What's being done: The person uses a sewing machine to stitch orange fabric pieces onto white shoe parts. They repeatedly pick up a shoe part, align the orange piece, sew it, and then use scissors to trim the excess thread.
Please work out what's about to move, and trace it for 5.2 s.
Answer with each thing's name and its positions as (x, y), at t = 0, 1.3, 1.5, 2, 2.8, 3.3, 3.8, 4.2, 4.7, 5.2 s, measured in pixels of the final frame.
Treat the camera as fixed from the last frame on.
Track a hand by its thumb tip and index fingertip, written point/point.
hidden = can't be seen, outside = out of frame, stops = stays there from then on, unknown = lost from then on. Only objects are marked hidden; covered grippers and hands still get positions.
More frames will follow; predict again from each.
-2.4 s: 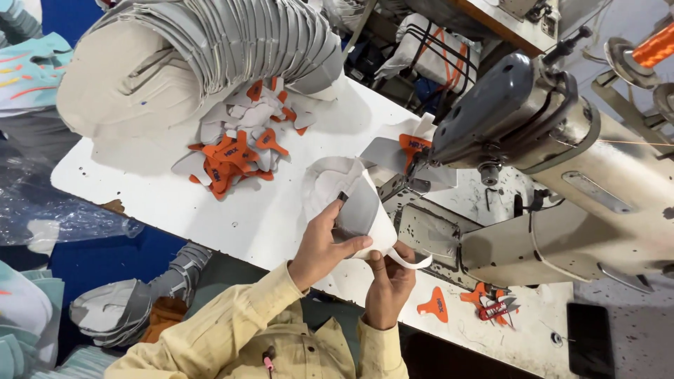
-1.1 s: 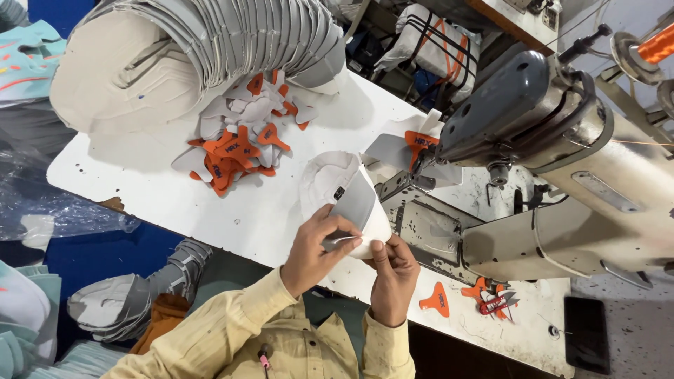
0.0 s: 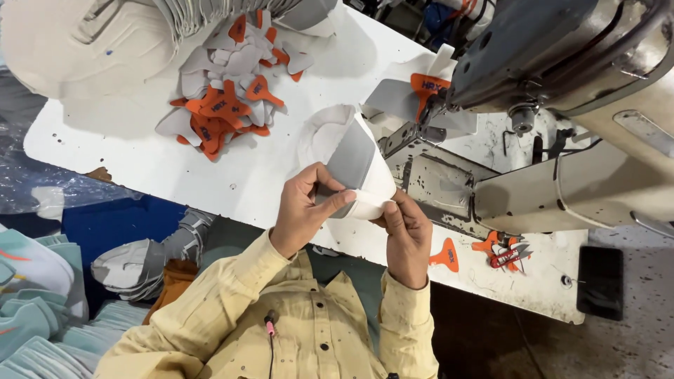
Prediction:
white and grey shoe upper: (348, 160) (350, 158) (351, 158) (347, 155) (347, 166) (354, 162) (360, 148) (361, 150) (357, 147) (340, 153)
orange HRX fabric piece: hidden hidden hidden hidden (222, 115) (284, 180) (367, 195) (374, 185) (371, 185) (354, 193)
left hand: (350, 195)/(336, 194) (359, 188)/(341, 190) (361, 189)/(343, 190) (362, 188)/(345, 187) (228, 115)/(222, 102) (282, 181)/(285, 167) (361, 193)/(360, 182) (367, 182)/(368, 171) (366, 181)/(366, 170) (352, 196)/(345, 176)
right hand: (390, 204)/(382, 188) (389, 202)/(385, 184) (387, 202)/(384, 183) (379, 199)/(381, 187) (383, 202)/(387, 191) (386, 196)/(390, 185) (391, 192)/(394, 180) (390, 192)/(394, 177) (387, 194)/(391, 179) (364, 200)/(377, 180)

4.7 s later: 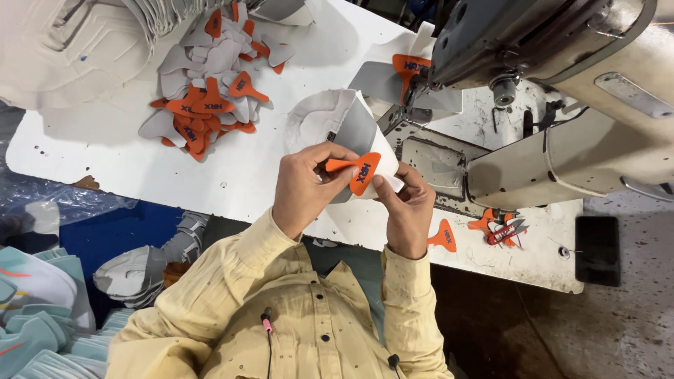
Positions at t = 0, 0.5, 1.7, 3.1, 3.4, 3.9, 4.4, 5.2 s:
white and grey shoe upper: (343, 135) (327, 142) (413, 193) (416, 128) (416, 118) (426, 108) (423, 105) (390, 102)
orange HRX fabric piece: (359, 172) (343, 181) (401, 187) (406, 111) (405, 100) (406, 85) (405, 79) (397, 69)
grey shoe upper with orange patch: (405, 82) (405, 82) (405, 82) (405, 82) (410, 36) (423, 21) (418, 21) (411, 21)
left hand: (354, 168)/(353, 157) (341, 184)/(334, 165) (396, 197)/(395, 158) (393, 111)/(395, 68) (396, 99)/(401, 59) (398, 83)/(438, 51) (404, 76)/(447, 56) (388, 77)/(397, 45)
right hand: (377, 179)/(380, 164) (355, 187)/(366, 166) (434, 221)/(413, 178) (441, 148)/(431, 116) (444, 137)/(431, 106) (426, 139)/(424, 99) (412, 135)/(420, 94) (436, 118)/(428, 92)

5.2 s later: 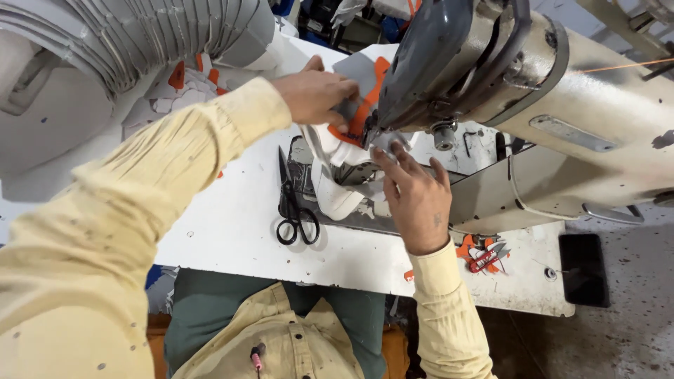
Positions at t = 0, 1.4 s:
white and grey shoe upper: (348, 156) (352, 180)
orange HRX fabric piece: (354, 122) (346, 158)
grey shoe upper with orange patch: (364, 76) (274, 145)
left hand: (345, 131)/(352, 99) (347, 172)/(322, 151)
right hand: (391, 172)/(379, 149) (391, 132)/(389, 127)

